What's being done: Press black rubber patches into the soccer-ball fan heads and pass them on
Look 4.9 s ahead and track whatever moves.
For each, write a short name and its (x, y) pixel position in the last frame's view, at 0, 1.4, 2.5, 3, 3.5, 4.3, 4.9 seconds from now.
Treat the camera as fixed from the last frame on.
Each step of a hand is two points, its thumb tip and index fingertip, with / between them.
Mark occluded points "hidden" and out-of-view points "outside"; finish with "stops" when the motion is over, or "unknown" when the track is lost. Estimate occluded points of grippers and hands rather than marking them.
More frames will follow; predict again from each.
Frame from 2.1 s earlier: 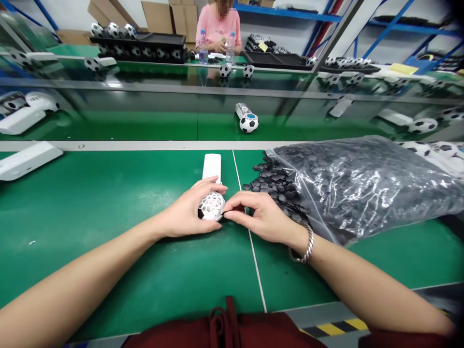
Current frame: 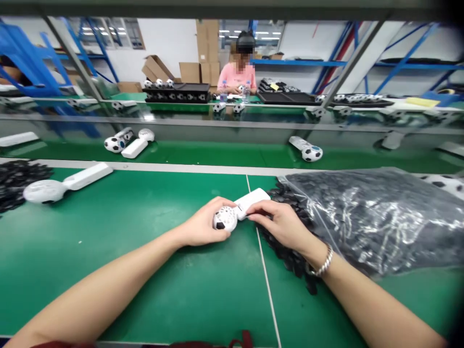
white soccer-ball handheld fan: (238, 210) (239, 208) (257, 153) stops
white soccer-ball handheld fan: (139, 143) (139, 143) (193, 147) (222, 218) (228, 219) (224, 223) (226, 223)
left hand: (228, 233)/(238, 209) (231, 229)/(236, 213) (194, 159)/(188, 150) (213, 235)/(217, 203) (230, 226)/(238, 198) (231, 229)/(233, 199) (237, 231)/(234, 199)
right hand: (251, 216)/(246, 216) (232, 225)/(237, 222) (262, 217)/(261, 218) (258, 219)/(258, 215) (254, 215)/(247, 214) (253, 220)/(243, 216) (242, 225)/(240, 226)

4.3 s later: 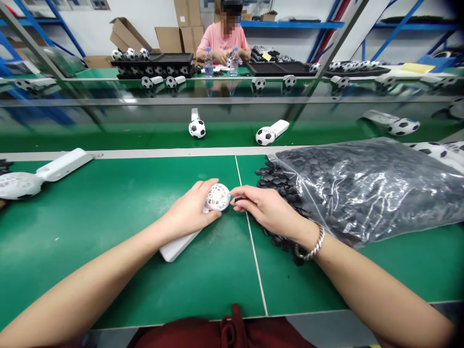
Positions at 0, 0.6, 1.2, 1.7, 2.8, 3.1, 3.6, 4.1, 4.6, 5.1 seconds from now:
white soccer-ball handheld fan: (207, 208) (208, 207) (211, 210) (210, 200) (208, 199) (208, 196) (207, 195) (204, 198) (211, 192) (211, 192)
left hand: (218, 212)/(219, 181) (224, 214)/(220, 182) (223, 216)/(222, 184) (203, 205)/(228, 187) (229, 217)/(226, 188) (227, 213)/(225, 187) (223, 211)/(224, 187) (224, 218)/(223, 185) (219, 219)/(226, 190) (216, 219)/(228, 192)
right hand: (239, 202)/(229, 198) (228, 207)/(226, 208) (235, 212)/(239, 204) (237, 206)/(236, 204) (231, 209)/(232, 212) (226, 207)/(229, 208) (219, 208)/(216, 180) (236, 194)/(235, 188) (259, 194)/(255, 193) (244, 199)/(237, 197)

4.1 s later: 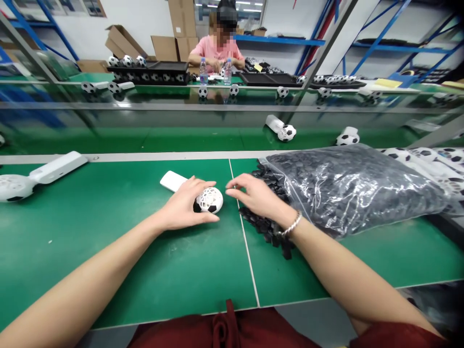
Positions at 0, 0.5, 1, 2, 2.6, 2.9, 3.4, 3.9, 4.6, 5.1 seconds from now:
white soccer-ball handheld fan: (199, 196) (207, 191) (206, 190) (206, 191) (207, 189) stops
left hand: (218, 216)/(218, 186) (214, 217)/(220, 190) (211, 218)/(222, 192) (209, 219)/(223, 194) (219, 219)/(224, 195) (220, 216)/(224, 195) (219, 217)/(224, 195) (221, 218)/(225, 195) (221, 216)/(223, 199) (215, 215)/(217, 193)
right hand: (229, 193)/(228, 188) (251, 194)/(248, 194) (237, 198)/(230, 197) (230, 199)/(222, 195) (223, 204)/(223, 205) (220, 208)/(222, 209) (221, 207)/(220, 207) (223, 208)/(222, 211) (230, 208)/(236, 204) (245, 198)/(241, 201)

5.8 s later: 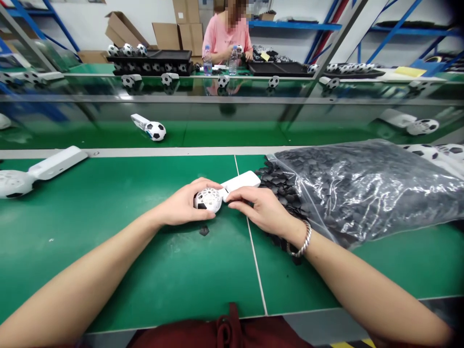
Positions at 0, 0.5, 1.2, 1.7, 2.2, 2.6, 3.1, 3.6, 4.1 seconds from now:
white soccer-ball handheld fan: (223, 193) (221, 196) (225, 194) (235, 191) (255, 124) (261, 122) stops
white soccer-ball handheld fan: (35, 173) (35, 173) (35, 173) (35, 173) (35, 173) (35, 173) (35, 173) (85, 174) (179, 194)
left hand: (214, 216)/(223, 191) (222, 215)/(224, 192) (219, 211)/(224, 192) (218, 210)/(224, 194) (247, 154)/(231, 126) (236, 214)/(231, 181) (113, 163)/(97, 139) (89, 189)/(74, 176) (184, 207)/(188, 189)
right hand: (231, 205)/(225, 204) (224, 208)/(220, 209) (220, 207)/(225, 207) (220, 205)/(227, 204) (242, 191)/(241, 178) (237, 201)/(232, 197) unknown

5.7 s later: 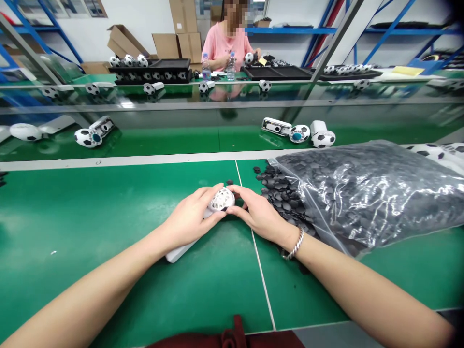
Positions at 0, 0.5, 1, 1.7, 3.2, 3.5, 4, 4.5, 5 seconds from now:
white soccer-ball handheld fan: (209, 210) (211, 210) (200, 205) (190, 202) (206, 204) (207, 205) (210, 201) stops
black pentagon rubber patch: (230, 182) (230, 182) (229, 181) (230, 208) (223, 218) (223, 218) (215, 223) (209, 222) (208, 221)
left hand: (224, 212)/(224, 186) (225, 212)/(225, 188) (196, 213)/(220, 190) (229, 211)/(231, 206) (226, 223)/(225, 196) (227, 228)/(225, 196) (228, 232)/(229, 198) (217, 231)/(231, 202) (228, 229)/(231, 203)
right hand: (228, 209)/(225, 190) (228, 200)/(226, 189) (229, 184)/(228, 183) (234, 206)/(227, 209) (225, 217)/(226, 204) (238, 211)/(241, 204) (247, 211)/(249, 214) (235, 218)/(228, 216) (228, 217)/(227, 218)

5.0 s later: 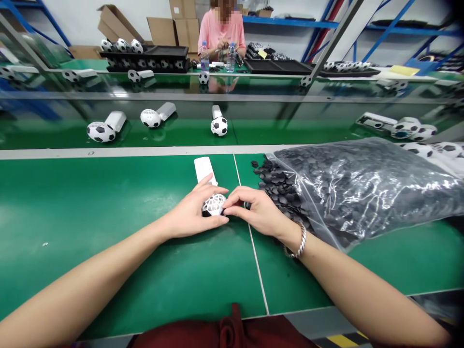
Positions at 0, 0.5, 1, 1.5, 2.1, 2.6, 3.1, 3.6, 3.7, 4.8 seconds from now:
white soccer-ball handheld fan: (210, 191) (213, 189) (212, 192) (209, 191) (208, 190) (213, 189) (188, 145) (200, 109) stops
white soccer-ball handheld fan: (157, 115) (157, 115) (157, 115) (157, 115) (157, 115) (157, 115) (157, 115) (157, 115) (157, 115) (179, 207)
left hand: (225, 220)/(229, 195) (221, 214)/(227, 197) (218, 217)/(225, 198) (208, 215)/(215, 190) (211, 211)/(214, 191) (211, 206)/(214, 192) (181, 165)/(176, 152) (212, 118)/(210, 100) (235, 120)/(237, 101) (174, 237)/(194, 205)
right hand: (226, 209)/(225, 210) (218, 212)/(228, 208) (255, 161)/(256, 161) (230, 187)/(228, 188) (212, 205)/(213, 203) (210, 206)/(215, 200) (244, 198)/(246, 186) (262, 201)/(258, 202) (260, 200)/(256, 201) (259, 192)/(257, 196)

